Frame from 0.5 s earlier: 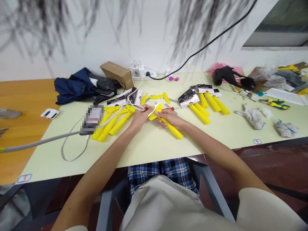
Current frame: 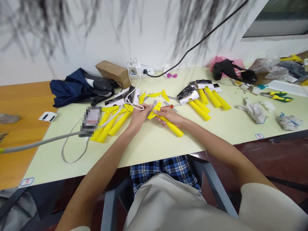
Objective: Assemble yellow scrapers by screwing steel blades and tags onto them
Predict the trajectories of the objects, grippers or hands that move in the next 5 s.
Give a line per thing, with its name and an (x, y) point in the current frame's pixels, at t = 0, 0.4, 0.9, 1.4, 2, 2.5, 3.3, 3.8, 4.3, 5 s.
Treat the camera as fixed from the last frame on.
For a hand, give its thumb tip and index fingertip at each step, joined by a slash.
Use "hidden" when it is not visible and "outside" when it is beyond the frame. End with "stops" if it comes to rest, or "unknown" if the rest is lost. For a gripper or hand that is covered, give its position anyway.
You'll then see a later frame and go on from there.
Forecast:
yellow plastic scraper: (167, 122) (167, 122) (167, 121) (167, 121) (167, 121) (166, 121) (168, 121) (168, 120) (169, 118) (171, 114)
steel scraper blade: (152, 108) (151, 109) (150, 108) (146, 105) (146, 105) (151, 107) (153, 108) (155, 104) (158, 102) (165, 94)
left hand: (154, 104)/(150, 111) (154, 106)/(151, 112) (153, 105)/(152, 108) (148, 102)/(145, 104) (149, 102)/(146, 104) (154, 105)/(151, 107) (156, 107)/(155, 108) (155, 107)/(157, 102) (150, 104)/(151, 100) (167, 122)/(165, 106)
right hand: (152, 112)/(159, 118) (152, 113)/(158, 117) (154, 109)/(160, 114) (153, 108)/(161, 115) (153, 108)/(160, 115) (153, 109)/(160, 114) (153, 111)/(159, 116) (155, 108)/(160, 114) (157, 105)/(162, 112) (165, 96)/(166, 107)

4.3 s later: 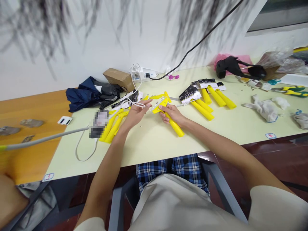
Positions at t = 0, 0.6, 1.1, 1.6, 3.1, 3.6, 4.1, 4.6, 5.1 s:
yellow plastic scraper: (170, 119) (171, 114) (172, 107) (173, 98) (139, 109) (146, 116) (150, 121) stops
steel scraper blade: (158, 103) (165, 95) (168, 94) (172, 92) (139, 91) (153, 99) (161, 105) stops
left hand: (151, 105)/(153, 102) (167, 123)/(165, 107) (189, 105)/(182, 90) (181, 109)/(178, 98) (139, 96)/(137, 95) (150, 105)/(148, 100) (156, 109)/(156, 105) stops
right hand: (158, 106)/(163, 113) (164, 97)/(166, 108) unknown

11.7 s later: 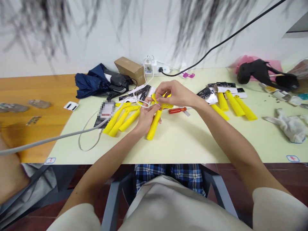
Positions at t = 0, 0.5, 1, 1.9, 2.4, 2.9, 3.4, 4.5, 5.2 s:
steel scraper blade: hidden hidden hidden (171, 106) (162, 99) (163, 101) (161, 96) (167, 103) (172, 104)
right hand: (159, 100)/(158, 100) (161, 102)/(160, 104) (161, 102)/(161, 102) (161, 104)/(160, 100) (164, 107)/(165, 106) (165, 110)/(171, 107) (166, 103)/(165, 99) (159, 100)/(160, 99) (161, 100)/(159, 99)

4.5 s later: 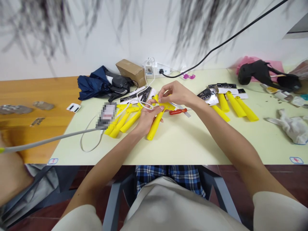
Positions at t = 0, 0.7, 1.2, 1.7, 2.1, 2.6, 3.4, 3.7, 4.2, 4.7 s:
steel scraper blade: (168, 104) (172, 105) (171, 104) (169, 103) (164, 103) (163, 101) (163, 98) (163, 97) (162, 96) (159, 95)
right hand: (160, 102)/(160, 100) (161, 102)/(160, 100) (160, 100)/(158, 98) (157, 99)/(159, 98) (155, 100)/(157, 98) (155, 100)/(157, 98) (157, 98)/(158, 96) (162, 96)/(164, 99) (159, 95)/(161, 96) (157, 94)/(161, 97)

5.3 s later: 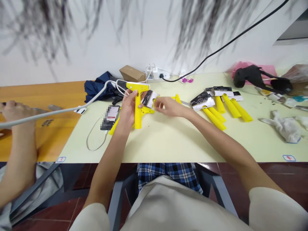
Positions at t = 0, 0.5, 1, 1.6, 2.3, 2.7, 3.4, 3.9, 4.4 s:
yellow plastic scraper: (138, 105) (151, 108) (157, 115) stops
steel scraper blade: (139, 83) (157, 88) (160, 94) (162, 99) stops
left hand: (140, 90)/(135, 89) (156, 94)/(152, 92) (163, 103)/(155, 101) (166, 106)/(159, 104) (165, 106)/(157, 105) (164, 106)/(156, 105) (165, 106)/(157, 104) (163, 105)/(156, 101) (165, 106)/(158, 103)
right hand: (157, 109)/(157, 108) (152, 124)/(148, 126) (167, 99)/(166, 101) (167, 106)/(167, 106) (165, 105)/(166, 104) (167, 103)/(166, 104) (169, 106)/(167, 105) (165, 105)/(163, 99) (168, 106)/(165, 104)

